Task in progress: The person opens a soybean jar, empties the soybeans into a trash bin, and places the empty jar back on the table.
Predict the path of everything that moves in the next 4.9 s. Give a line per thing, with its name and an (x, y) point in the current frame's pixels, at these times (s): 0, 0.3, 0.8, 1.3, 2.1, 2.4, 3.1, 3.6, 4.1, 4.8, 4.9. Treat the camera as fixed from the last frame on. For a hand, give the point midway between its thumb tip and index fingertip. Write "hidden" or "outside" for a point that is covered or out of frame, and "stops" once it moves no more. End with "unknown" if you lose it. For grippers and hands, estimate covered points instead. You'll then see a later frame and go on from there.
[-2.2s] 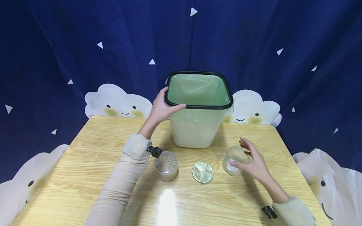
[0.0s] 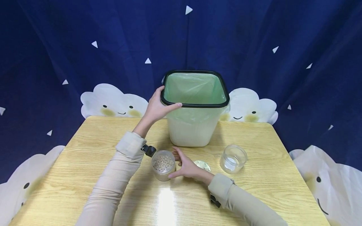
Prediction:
clear plastic soybean jar: (163, 168) (164, 167) (164, 167) (164, 167) (163, 167) (167, 168) (178, 160) (186, 153) (191, 149) stops
translucent plastic lid: (163, 162) (163, 162) (163, 162) (163, 162) (163, 162) (166, 162) (177, 155) (184, 150) (189, 147) (188, 150) (188, 150)
right hand: (172, 160) (170, 162) (166, 164) (165, 165) (165, 165) (169, 164) (179, 158) (187, 153) (192, 150) stops

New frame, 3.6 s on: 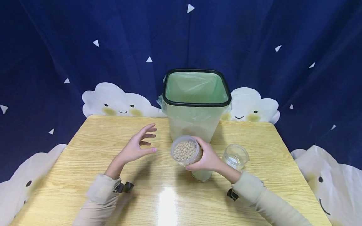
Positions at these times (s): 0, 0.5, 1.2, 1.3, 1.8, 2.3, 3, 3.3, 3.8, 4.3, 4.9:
clear plastic soybean jar: (187, 153) (192, 148) (193, 150) (194, 150) (194, 150) (193, 150) (191, 146) (193, 147) (193, 150) (193, 147) (194, 151)
left hand: (158, 136) (166, 139) (183, 145) (186, 146) (192, 149) (190, 149) (190, 143) (190, 144) (190, 151) (191, 146) (190, 151)

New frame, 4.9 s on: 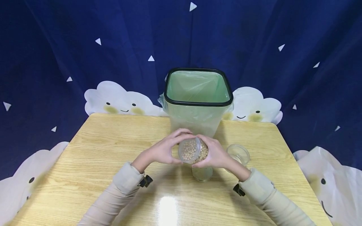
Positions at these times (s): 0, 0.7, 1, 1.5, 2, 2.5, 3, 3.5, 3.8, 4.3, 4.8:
clear plastic soybean jar: (195, 150) (195, 150) (195, 150) (195, 150) (195, 150) (195, 150) (195, 150) (198, 150) (199, 150) (202, 150) (206, 150)
translucent plastic lid: (189, 149) (189, 149) (189, 150) (189, 149) (189, 149) (190, 149) (190, 150) (183, 146) (176, 146) (162, 152) (151, 159)
left hand: (191, 151) (190, 148) (190, 150) (190, 147) (189, 148) (191, 147) (193, 151) (186, 146) (179, 146) (166, 151) (156, 158)
right hand: (195, 151) (195, 150) (194, 151) (195, 150) (195, 151) (195, 151) (195, 151) (197, 151) (199, 151) (202, 151) (207, 150)

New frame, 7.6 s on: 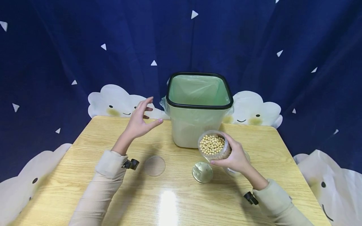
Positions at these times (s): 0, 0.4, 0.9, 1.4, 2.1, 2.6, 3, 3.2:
clear plastic soybean jar: (214, 147) (215, 147) (216, 147) (220, 142) (232, 129) (240, 113) (245, 101) hidden
left hand: (159, 109) (164, 99) (172, 95) stops
right hand: (215, 147) (215, 147) (216, 146) (221, 142) (233, 129) (241, 112) (244, 99) unknown

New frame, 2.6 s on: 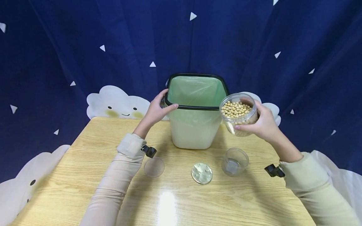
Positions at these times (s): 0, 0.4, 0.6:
clear plastic soybean jar: (239, 114) (243, 102) hidden
right hand: (239, 113) (242, 100) unknown

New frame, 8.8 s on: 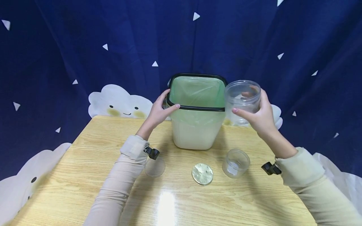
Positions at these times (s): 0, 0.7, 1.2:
clear plastic soybean jar: (243, 102) (236, 116) (224, 132)
right hand: (242, 98) (236, 114) (224, 130)

